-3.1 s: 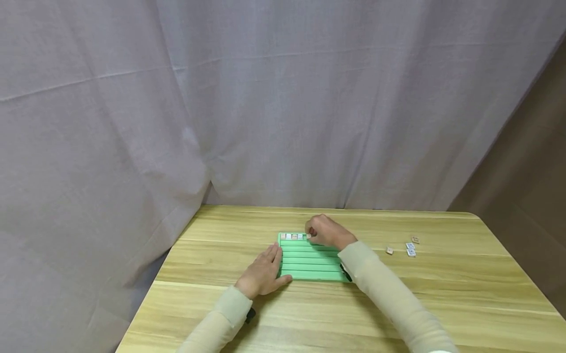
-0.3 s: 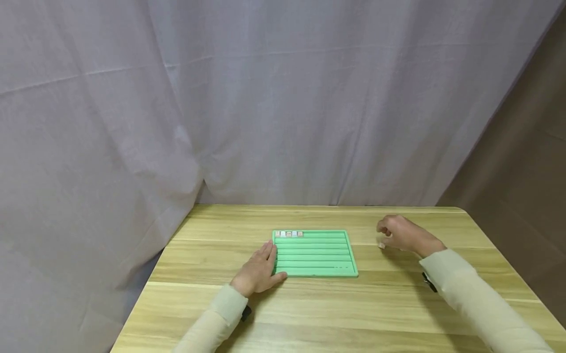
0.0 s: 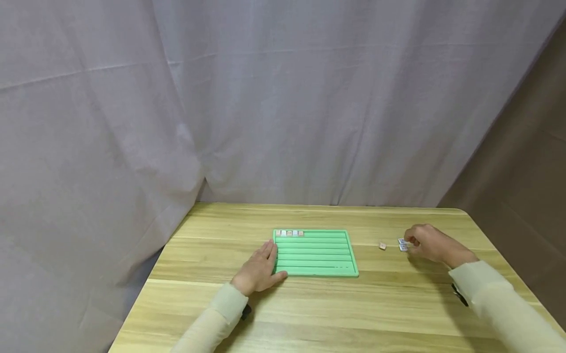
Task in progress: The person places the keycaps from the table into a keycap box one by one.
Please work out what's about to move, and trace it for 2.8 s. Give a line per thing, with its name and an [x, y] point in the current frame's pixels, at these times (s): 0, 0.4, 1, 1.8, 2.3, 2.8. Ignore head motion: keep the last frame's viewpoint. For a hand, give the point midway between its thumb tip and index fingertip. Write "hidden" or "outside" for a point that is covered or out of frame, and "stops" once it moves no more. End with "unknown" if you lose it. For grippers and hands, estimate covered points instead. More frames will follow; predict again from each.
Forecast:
white keycap with blue print: [403, 248] [403, 248] [404, 247] [401, 243] [389, 237] [374, 230]
right hand: [415, 248] [417, 252] [411, 251] [407, 246] [398, 239] [384, 232]

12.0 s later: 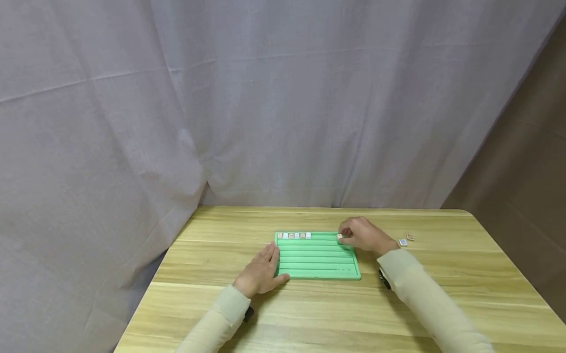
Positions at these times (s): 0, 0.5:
pink keycap: [340, 236] [321, 234]
right hand: [348, 239] [329, 236]

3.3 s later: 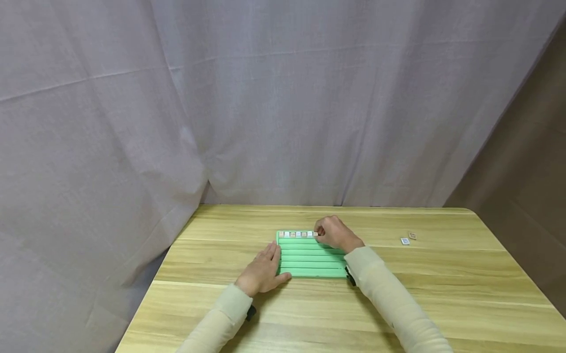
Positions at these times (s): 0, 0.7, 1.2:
right hand: [324, 235] [327, 234] [359, 232]

